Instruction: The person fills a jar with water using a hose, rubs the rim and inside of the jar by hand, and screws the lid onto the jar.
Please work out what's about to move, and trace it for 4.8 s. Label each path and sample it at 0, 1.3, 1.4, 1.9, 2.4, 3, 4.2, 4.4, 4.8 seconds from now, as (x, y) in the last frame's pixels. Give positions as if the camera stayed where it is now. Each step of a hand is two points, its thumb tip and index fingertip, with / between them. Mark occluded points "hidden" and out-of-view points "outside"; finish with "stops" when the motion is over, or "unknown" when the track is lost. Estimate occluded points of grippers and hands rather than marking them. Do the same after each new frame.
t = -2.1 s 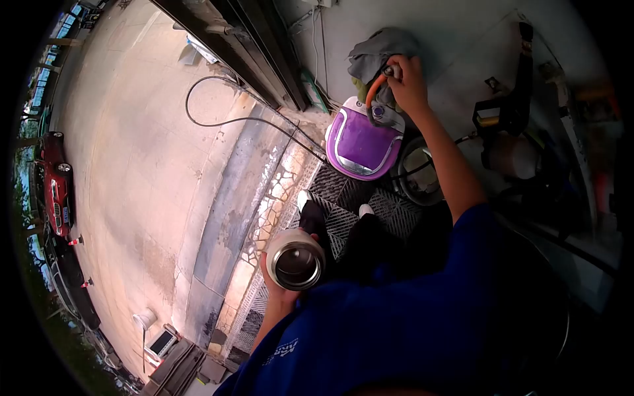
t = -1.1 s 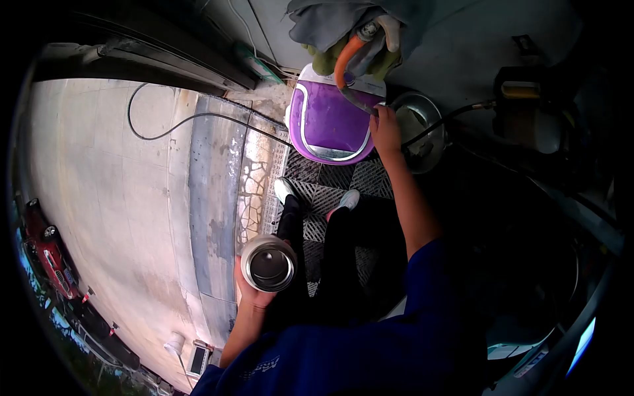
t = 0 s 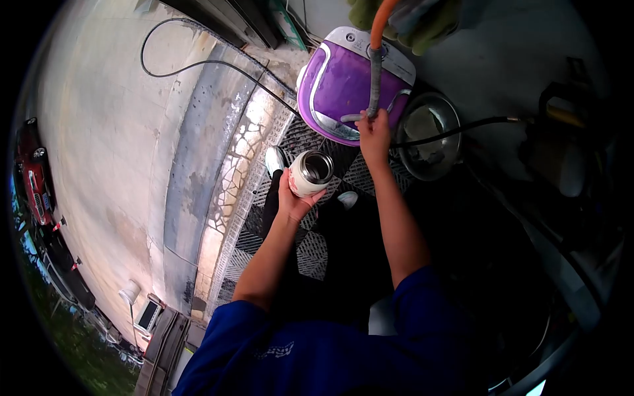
white jar with steel rim: (310, 173) (322, 157) (326, 159) (329, 160) (307, 154) (295, 156) (311, 136) (312, 138) (311, 142)
purple mini washer lid: (352, 94) (352, 94) (352, 94) (352, 94) (353, 93) (366, 69) (378, 44) (376, 57) (375, 61)
left hand: (285, 168)/(307, 163) (300, 150)/(318, 150) (304, 151)/(322, 151) (306, 149)/(329, 145) (287, 142)/(313, 139) (279, 142)/(305, 139) (288, 125)/(314, 122) (291, 127)/(315, 124) (290, 131)/(313, 128)
right hand: (361, 114)/(366, 115) (373, 137)/(375, 132) (368, 144)/(370, 138) (355, 139)/(356, 133) (349, 135)/(347, 121) (391, 89)/(412, 77) (380, 45)/(378, 40) (371, 84)/(361, 66) (322, 125)/(323, 117)

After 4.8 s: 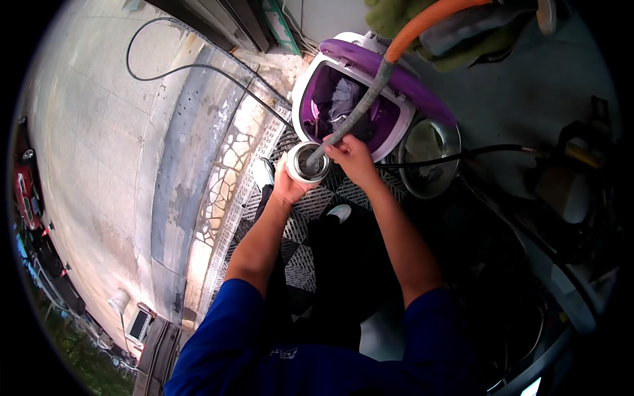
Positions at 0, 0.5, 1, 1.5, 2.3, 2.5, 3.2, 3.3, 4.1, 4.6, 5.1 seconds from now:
white jar with steel rim: (308, 163) (304, 170) (309, 171) (311, 174) (313, 175) (313, 174) (314, 174) (314, 174) (314, 173) (304, 171) (221, 183)
orange and gray hose: (387, 66) (392, 67) (393, 66) (393, 68) (394, 68) (394, 70) (395, 69) (395, 70) (397, 70) (399, 74) (391, 72)
left hand: (285, 151)/(311, 148) (284, 160)/(307, 156) (288, 159)/(313, 156) stops
right hand: (323, 150)/(324, 139) (340, 167)/(340, 159) (343, 174)/(344, 162) (348, 180)/(349, 169) (350, 192)/(353, 181) (351, 193)/(354, 183) (353, 196)/(357, 185) (351, 197)/(355, 186) (351, 193)/(356, 180) (364, 170)/(369, 158) (394, 124)/(402, 114)

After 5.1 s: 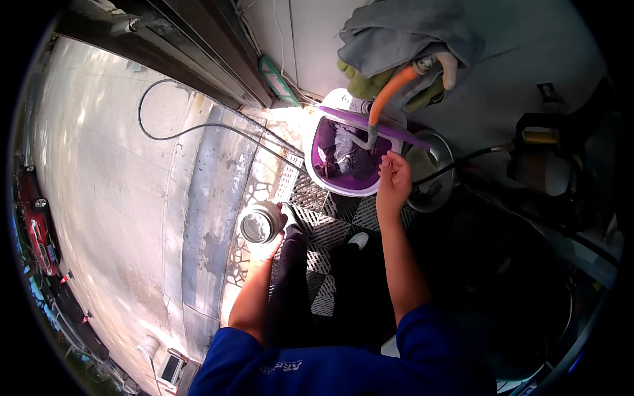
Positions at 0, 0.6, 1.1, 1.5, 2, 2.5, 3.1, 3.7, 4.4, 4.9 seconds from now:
white jar with steel rim: (261, 223) (201, 234) (228, 245) (222, 245) (224, 253) (243, 251) (286, 182) (327, 107) (322, 114) (324, 112)
orange and gray hose: (373, 123) (377, 113) (377, 108) (383, 101) (369, 123) (369, 123) (369, 123) (393, 111) (404, 98) (395, 104)
purple mini washer lid: (371, 125) (371, 125) (371, 125) (371, 125) (375, 129) (383, 114) (397, 123) (521, 95) stops
left hand: (248, 214)/(264, 204) (187, 228)/(221, 208) (213, 232)/(236, 214) (210, 230)/(227, 209) (211, 238)/(227, 214) (236, 234)/(245, 214) (271, 170)/(308, 156) (310, 92)/(333, 85) (305, 101)/(327, 93) (309, 100)/(331, 93)
right hand: (382, 160)/(387, 151) (391, 78)/(390, 80) (395, 75)/(392, 80) (392, 69)/(387, 76) (406, 137)/(407, 136) (390, 111)/(382, 107) (381, 136)/(374, 131) (387, 87)/(380, 85) (395, 72)/(394, 78) (393, 83)/(389, 87)

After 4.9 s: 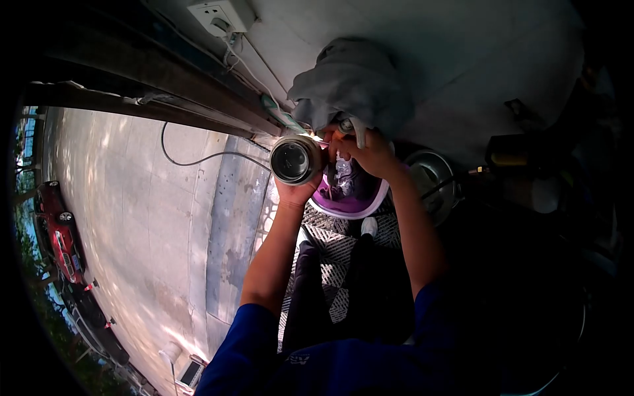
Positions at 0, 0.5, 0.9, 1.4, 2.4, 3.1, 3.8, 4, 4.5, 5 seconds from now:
white jar with steel rim: (296, 159) (296, 158) (297, 158) (296, 161) (284, 177) (289, 169) (287, 155) (286, 150) stops
left hand: (283, 150)/(300, 144) (285, 148)/(300, 141) (285, 149)/(302, 142) (283, 152)/(300, 144) (268, 173)/(291, 162) (271, 160)/(291, 149) (270, 149)/(297, 139) (269, 145)/(291, 134) (272, 141)/(295, 131) (276, 140)/(299, 130)
right hand: (335, 138)/(335, 140) (334, 138)/(336, 139) (338, 131)/(340, 132) (339, 143)/(340, 134) (344, 170)/(346, 161) (358, 154)/(359, 120) (332, 144)/(338, 135) (326, 134)/(340, 124) (322, 118)/(330, 123) (320, 138)/(321, 134)

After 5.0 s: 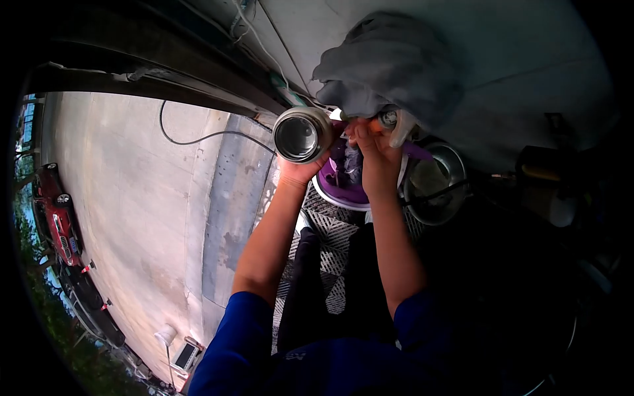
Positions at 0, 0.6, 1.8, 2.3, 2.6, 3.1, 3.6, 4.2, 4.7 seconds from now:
white jar with steel rim: (303, 135) (304, 132) (302, 142) (254, 249) (239, 312) (240, 359) (296, 369) (370, 384) (395, 383)
white faucet handle: (402, 127) (402, 127) (402, 127) (419, 137) (411, 114) (412, 119) (406, 128) stops
left hand: (289, 124)/(316, 114) (289, 120)/(316, 110) (285, 133)/(310, 125) (234, 235)/(261, 226) (220, 304)/(237, 296) (214, 353)/(233, 353) (254, 338)/(296, 328) (354, 360)/(390, 359) (397, 375)/(416, 361)
right hand: (349, 129)/(350, 124) (366, 119)/(378, 136) (354, 131)/(352, 126) (388, 153)/(419, 115) (392, 129)/(408, 99) (396, 133)/(410, 100) (310, 395)/(303, 394) outside/(403, 393) (420, 387)/(426, 386)

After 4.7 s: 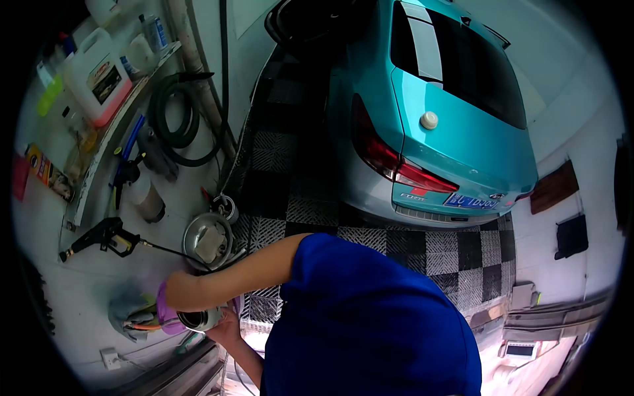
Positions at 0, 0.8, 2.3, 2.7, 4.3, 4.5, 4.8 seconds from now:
white jar with steel rim: (200, 316) (215, 294) (197, 312) (195, 311) (183, 297) (192, 301) (187, 300)
left hand: (197, 315)/(205, 294) (199, 296)/(212, 276) (196, 312)/(192, 298) (191, 314)/(188, 299) (185, 299)/(194, 284) (184, 302)/(195, 289) (177, 301)/(186, 285)
right hand: (191, 300)/(187, 297) (209, 302)/(201, 278) (195, 330)/(190, 319) (194, 328)/(186, 319) (213, 280)/(200, 274) (213, 297)/(200, 291) (202, 314)/(191, 310)

